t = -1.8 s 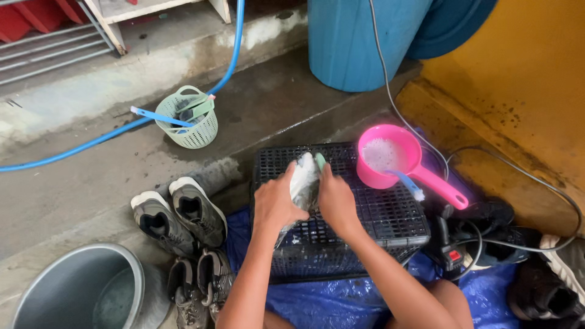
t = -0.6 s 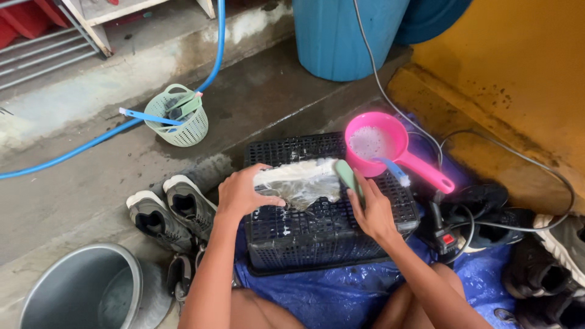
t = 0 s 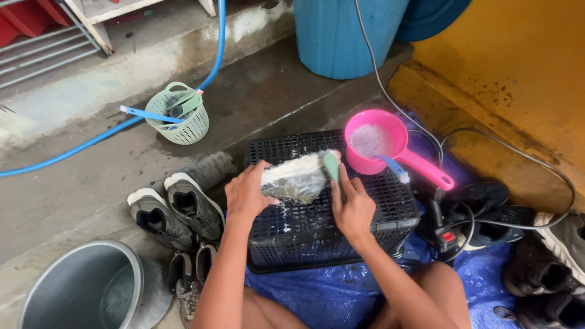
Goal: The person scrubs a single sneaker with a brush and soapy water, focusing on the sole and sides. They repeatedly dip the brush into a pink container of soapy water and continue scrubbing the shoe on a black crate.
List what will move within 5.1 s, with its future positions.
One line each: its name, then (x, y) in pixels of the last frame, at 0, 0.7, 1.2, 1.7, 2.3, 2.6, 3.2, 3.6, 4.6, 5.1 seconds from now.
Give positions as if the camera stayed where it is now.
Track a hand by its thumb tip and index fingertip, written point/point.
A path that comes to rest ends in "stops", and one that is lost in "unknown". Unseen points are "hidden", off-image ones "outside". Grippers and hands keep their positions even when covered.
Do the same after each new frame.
soapy grey sneaker with white sole: (293, 179) (299, 171) (295, 172) (298, 177) (301, 185) (279, 166) (276, 176) (279, 179) (285, 171) (299, 167)
mint green scrub brush: (333, 168) (274, 189) (301, 156) (350, 177) (358, 178) (359, 176) (366, 137) (346, 149) (300, 176) (327, 174)
left hand: (276, 204)/(270, 169) (263, 201)/(267, 168) (267, 199)/(269, 166) (279, 181)/(272, 172) (296, 219)/(270, 187) (289, 191)/(244, 168) (308, 201)/(280, 182) (302, 196)/(278, 179) (308, 198)/(279, 160) (318, 190)/(311, 154)
right hand: (336, 184)/(337, 170) (280, 206)/(281, 188) (306, 172)/(309, 159) (351, 191)/(357, 177) (360, 191)/(371, 181) (360, 189)/(373, 178) (367, 161)/(376, 150) (350, 147)/(357, 143) (307, 201)/(304, 174) (332, 199)/(332, 177)

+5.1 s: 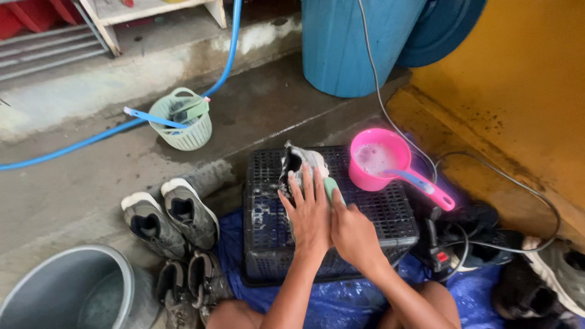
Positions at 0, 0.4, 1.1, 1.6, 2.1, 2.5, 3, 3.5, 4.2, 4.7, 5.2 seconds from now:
soapy grey sneaker with white sole: (304, 181) (295, 182) (284, 184) (285, 186) (284, 186) (283, 189) (285, 191) (289, 189) stops
mint green scrub brush: (331, 189) (311, 152) (293, 167) (297, 176) (298, 172) (296, 156) (296, 144) (310, 159) (305, 167) (306, 161) (306, 159)
left hand: (322, 205)/(317, 168) (328, 226)/(302, 169) (310, 218)/(286, 172) (307, 217)/(284, 172) (309, 217)/(284, 172) (311, 223)/(285, 173) (311, 226)/(288, 171) (301, 209)/(295, 180) stops
right hand: (335, 214)/(335, 192) (313, 172)/(314, 152) (293, 191)/(295, 171) (301, 207)/(301, 179) (296, 207)/(302, 173) (301, 178)/(297, 154) (301, 163)/(300, 148) (314, 168)/(314, 162) (313, 179)/(313, 175) (313, 170)/(312, 170) (315, 172)/(314, 169)

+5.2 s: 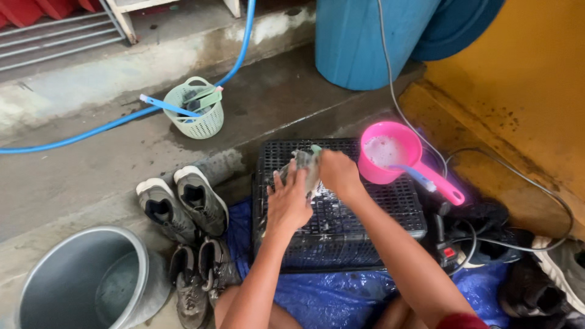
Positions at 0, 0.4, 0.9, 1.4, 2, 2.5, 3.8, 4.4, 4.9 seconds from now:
mint green scrub brush: (316, 151) (312, 162) (314, 161) (319, 154) (321, 147) (322, 144) (319, 155) (320, 147) (319, 147)
right hand: (324, 163)/(324, 161) (322, 182)/(321, 167) (324, 177)/(321, 169) (326, 168)/(325, 157) (327, 158)/(327, 151) (328, 157)/(327, 151) (326, 173)/(326, 157) (328, 157)/(327, 153) (328, 157)/(327, 157)

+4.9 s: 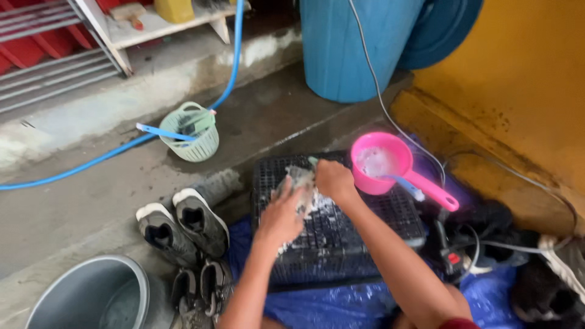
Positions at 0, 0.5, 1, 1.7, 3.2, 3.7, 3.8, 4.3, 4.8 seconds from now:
soapy grey sneaker with white sole: (294, 195) (299, 197) (301, 197) (297, 198) (286, 207) (292, 203) (293, 202) (292, 203) (298, 202)
mint green scrub brush: (314, 163) (321, 166) (322, 167) (322, 177) (303, 196) (323, 195) (323, 193) (314, 197) (332, 189)
left hand: (301, 213)/(306, 188) (299, 216)/(310, 194) (298, 216)/(308, 193) (289, 217)/(312, 192) (294, 216)/(291, 189) (292, 216)/(294, 189) stops
right hand: (323, 171)/(323, 172) (328, 178)/(328, 180) (328, 175)/(327, 176) (333, 187)/(326, 179) (326, 200)/(301, 196) (350, 199)/(328, 194) (347, 199)/(327, 192) (340, 205)/(313, 198) (356, 204)/(342, 199)

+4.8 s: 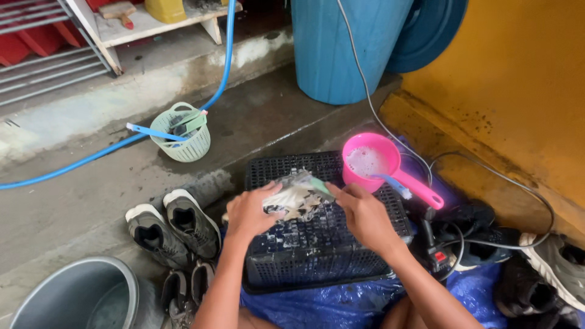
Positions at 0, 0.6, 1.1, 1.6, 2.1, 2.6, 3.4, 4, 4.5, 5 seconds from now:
mint green scrub brush: (320, 186) (344, 152) (299, 174) (304, 187) (300, 175) (310, 159) (307, 168) (309, 153) (324, 174) (321, 179)
left hand: (282, 214)/(285, 184) (307, 225)/(285, 188) (300, 221)/(289, 187) (302, 223)/(290, 190) (300, 224)/(291, 189) (303, 218)/(292, 187) (304, 218)/(291, 188) (297, 220)/(291, 186) (298, 210)/(293, 176) (296, 210)/(293, 176)
right hand: (344, 201)/(330, 197) (345, 179)/(342, 176) (305, 195)/(302, 191) (314, 211)/(307, 187) (308, 197)/(304, 180) (314, 168)/(314, 157) (317, 189)/(310, 168) (312, 165)/(313, 158) (327, 191)/(327, 179) (326, 195)/(327, 190)

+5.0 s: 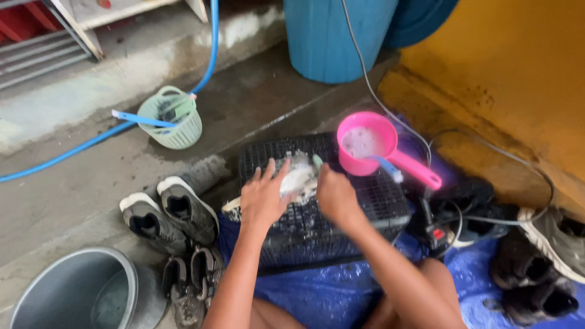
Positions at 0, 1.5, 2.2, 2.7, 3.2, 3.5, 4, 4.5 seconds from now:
mint green scrub brush: (318, 163) (324, 166) (329, 177) (336, 180) (330, 178) (302, 181) (316, 177) (320, 181)
left hand: (293, 196)/(289, 161) (292, 196)/(290, 162) (293, 203)/(298, 171) (292, 205)/(298, 171) (290, 204)/(295, 170) (292, 203)/(281, 171) (280, 209)/(275, 172) (281, 208)/(276, 177)
right hand: (323, 179)/(324, 174) (327, 180)/(328, 166) (344, 182)/(334, 173) (346, 175)/(346, 184) (339, 173)/(345, 182) (315, 176)/(325, 185) (327, 174)/(334, 180) (330, 175)/(339, 185)

